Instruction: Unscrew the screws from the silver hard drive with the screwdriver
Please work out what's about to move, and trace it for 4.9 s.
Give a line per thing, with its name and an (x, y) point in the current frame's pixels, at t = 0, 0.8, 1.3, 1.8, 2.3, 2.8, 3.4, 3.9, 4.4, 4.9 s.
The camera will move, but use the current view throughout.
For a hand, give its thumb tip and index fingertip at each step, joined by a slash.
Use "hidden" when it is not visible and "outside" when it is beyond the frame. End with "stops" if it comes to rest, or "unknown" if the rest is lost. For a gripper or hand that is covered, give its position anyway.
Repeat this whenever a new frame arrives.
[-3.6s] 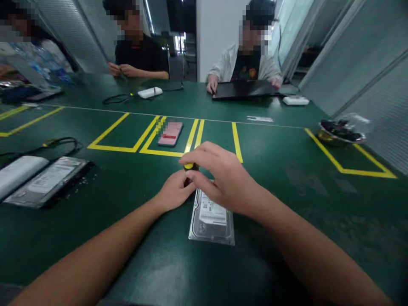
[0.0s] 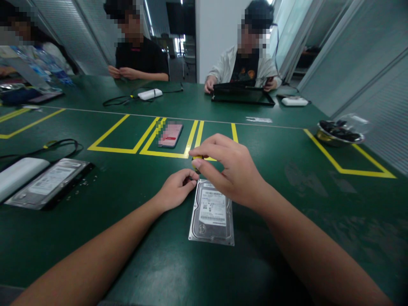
right hand: (196, 162)/(189, 156) (195, 163)/(190, 158) (195, 163)/(193, 157) (198, 159)/(193, 152) (206, 154)/(192, 148) (207, 152)/(196, 141) (205, 154)/(192, 147) (203, 158)/(189, 147) (198, 161)/(193, 150) (198, 160)/(192, 148)

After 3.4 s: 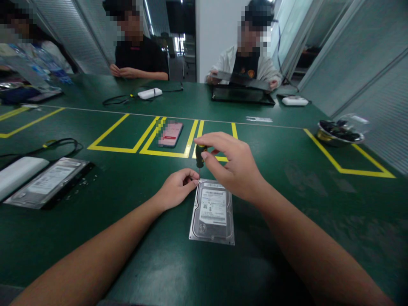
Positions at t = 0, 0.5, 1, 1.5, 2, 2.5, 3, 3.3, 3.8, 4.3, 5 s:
black and yellow screwdriver: (200, 159) (198, 160) (199, 159) (199, 158) (199, 159) (198, 158) (198, 160) (199, 160) (199, 160) (197, 161) (226, 147)
right hand: (206, 153)/(193, 146) (204, 157)/(190, 146) (199, 161)/(193, 149) (199, 159)/(193, 148) (198, 158)/(192, 151) (198, 161)/(190, 150) (202, 159)/(191, 149) (201, 160)/(190, 149) (202, 160)/(192, 151) (203, 160)/(193, 148) (216, 143)/(214, 122)

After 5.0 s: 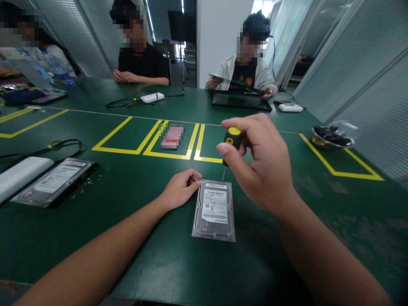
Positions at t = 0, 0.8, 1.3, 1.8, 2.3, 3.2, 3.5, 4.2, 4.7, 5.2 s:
black and yellow screwdriver: (231, 147) (230, 170) (228, 169) (227, 170) (226, 170) (225, 170) (221, 166) (217, 160) (211, 158) (207, 154)
right hand: (223, 144)/(221, 126) (231, 172)/(235, 164) (227, 171)/(231, 164) (226, 171)/(230, 165) (226, 171)/(230, 165) (224, 172)/(227, 165) (218, 169)/(220, 161) (212, 163)/(215, 154) (209, 152)/(206, 147) (205, 148)/(203, 142)

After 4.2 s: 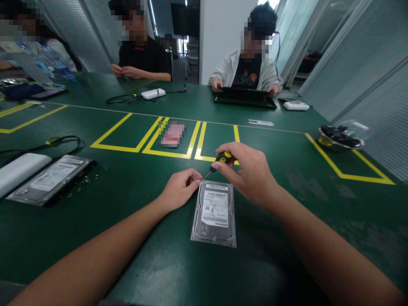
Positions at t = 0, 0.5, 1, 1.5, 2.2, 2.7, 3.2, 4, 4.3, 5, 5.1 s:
black and yellow screwdriver: (219, 162) (213, 160) (208, 155) (209, 155) (207, 157) (205, 158) (206, 158) (198, 160) stops
right hand: (214, 165)/(217, 155) (211, 154)/(207, 148) (207, 148)/(204, 142) (209, 149)/(204, 143) (208, 151)/(201, 145) (205, 153)/(199, 148) (204, 154)/(201, 147) (195, 165)/(189, 155) stops

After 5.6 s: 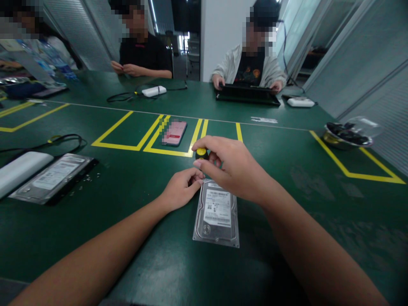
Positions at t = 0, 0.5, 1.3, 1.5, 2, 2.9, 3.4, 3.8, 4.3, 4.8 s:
right hand: (198, 162)/(192, 153) (199, 163)/(193, 154) (198, 159)/(191, 153) (198, 158)/(191, 152) (198, 160)/(191, 150) (194, 167)/(189, 160) (199, 161)/(190, 154) (200, 160)/(192, 153) stops

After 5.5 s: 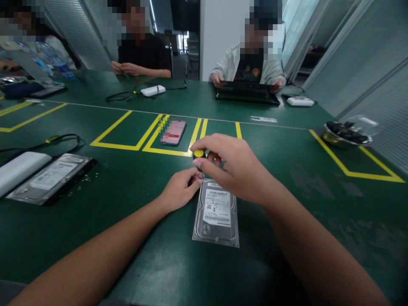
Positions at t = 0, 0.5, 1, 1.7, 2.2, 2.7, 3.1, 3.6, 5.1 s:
right hand: (197, 161)/(192, 154) (197, 161)/(190, 154) (197, 165)/(189, 158) (197, 165)/(189, 158) (197, 164)/(189, 158) (197, 166)/(190, 160) (197, 167)/(189, 160) (199, 167)/(190, 161) (193, 174)/(188, 164)

